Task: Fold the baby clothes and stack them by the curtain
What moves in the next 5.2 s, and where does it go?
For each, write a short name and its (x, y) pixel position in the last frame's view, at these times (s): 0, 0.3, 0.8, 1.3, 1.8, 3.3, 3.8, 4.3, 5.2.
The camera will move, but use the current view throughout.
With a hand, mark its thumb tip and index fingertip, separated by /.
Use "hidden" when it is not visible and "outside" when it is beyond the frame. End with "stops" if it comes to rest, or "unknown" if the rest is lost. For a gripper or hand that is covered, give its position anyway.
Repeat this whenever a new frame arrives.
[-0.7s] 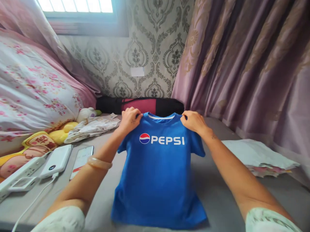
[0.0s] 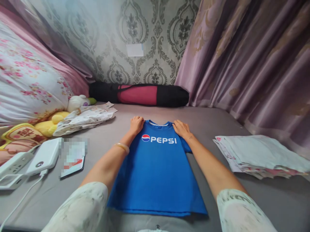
blue Pepsi T-shirt: (157, 165) (157, 157) (156, 152) stops
left hand: (144, 120)/(143, 122) (144, 116)/(144, 118) (146, 117)/(146, 119) (149, 117)/(149, 118) (140, 117)/(136, 120) (135, 124)/(136, 122) (137, 126)/(137, 124) (137, 122)/(136, 121) (132, 124)/(126, 126)
right hand: (173, 124)/(174, 125) (172, 120)/(172, 122) (170, 119)/(169, 119) (168, 119)/(167, 118) (178, 119)/(179, 125) (184, 124)/(187, 123) (187, 126)/(188, 126) (188, 125)/(186, 126) (188, 130)/(188, 134)

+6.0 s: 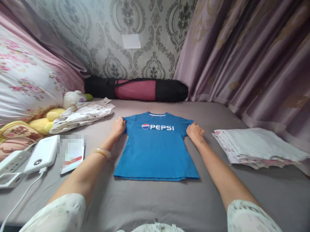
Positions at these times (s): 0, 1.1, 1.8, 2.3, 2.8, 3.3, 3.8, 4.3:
left hand: (125, 121)/(122, 121) (150, 118)/(150, 116) (149, 130)/(148, 121) (127, 154)/(125, 146) (127, 175)/(124, 160) (123, 168)/(123, 162) (121, 173)/(118, 176) (127, 134)/(126, 140)
right hand: (190, 126)/(193, 126) (163, 118)/(166, 116) (165, 127)/(167, 121) (191, 148)/(190, 151) (192, 163)/(194, 167) (191, 168)/(186, 165) (194, 176)/(195, 178) (166, 138)/(170, 130)

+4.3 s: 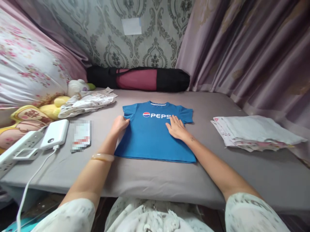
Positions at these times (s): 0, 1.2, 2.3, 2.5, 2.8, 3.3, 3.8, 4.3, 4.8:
left hand: (129, 120)/(128, 126) (145, 144)/(144, 132) (162, 135)/(155, 122) (155, 127)/(149, 120) (152, 126)/(144, 120) (151, 126)/(144, 119) (155, 127)/(147, 120) (154, 128)/(149, 121) (170, 149)/(169, 137)
right hand: (167, 124)/(170, 117) (170, 149)/(169, 138) (162, 107)/(168, 104) (157, 107)/(161, 102) (143, 111)/(144, 107) (144, 106)/(147, 102) (162, 107)/(168, 104) (163, 123)/(164, 116) (174, 149)/(175, 137)

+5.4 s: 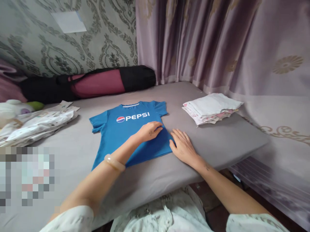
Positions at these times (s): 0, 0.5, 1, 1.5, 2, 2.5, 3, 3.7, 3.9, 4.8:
left hand: (162, 128)/(164, 127) (171, 111)/(164, 109) (164, 108)/(165, 107) (147, 100)/(146, 100) unknown
right hand: (172, 141)/(170, 133) (171, 141)/(172, 142) (170, 141)/(171, 144) (165, 142)/(164, 141) (158, 153)/(154, 149) (146, 128)/(148, 119) (145, 109)/(146, 105) (144, 106)/(146, 102) unknown

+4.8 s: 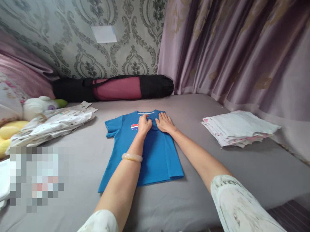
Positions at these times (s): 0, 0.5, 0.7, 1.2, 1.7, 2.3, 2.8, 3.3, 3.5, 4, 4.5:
left hand: (148, 120)/(149, 115) (149, 120)/(150, 116) (149, 120)/(151, 117) (148, 120)/(151, 118) (150, 117)/(147, 119) (148, 121)/(147, 120) (152, 116)/(148, 116) (152, 117)/(150, 116) (153, 115)/(153, 113) (161, 122)/(163, 120) (152, 119)/(155, 117)
right hand: (157, 119)/(160, 113) (157, 127)/(160, 119) (157, 128)/(160, 121) (156, 159)/(157, 143) (163, 121)/(161, 121) (162, 118)/(162, 114) (164, 117)/(162, 114) (164, 118)/(161, 114) (164, 118)/(162, 114) (166, 118)/(162, 115) (163, 115)/(162, 111)

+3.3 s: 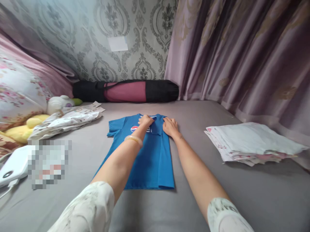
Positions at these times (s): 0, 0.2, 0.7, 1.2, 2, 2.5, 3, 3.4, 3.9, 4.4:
left hand: (154, 121)/(151, 120) (154, 119)/(155, 118) (161, 126)/(164, 125) (152, 123)/(155, 121) (145, 129)/(148, 126) (118, 150)/(120, 146) (106, 162)/(103, 163) (106, 163)/(105, 164) (106, 160)/(105, 163) (107, 156)/(107, 161)
right hand: (165, 123)/(163, 119) (164, 123)/(163, 119) (167, 123)/(163, 119) (164, 120)/(164, 116) (153, 123)/(159, 118) (152, 125)/(157, 119) (150, 128)/(154, 122) (143, 151)/(145, 139) (111, 125)/(110, 128) (110, 128)/(113, 124)

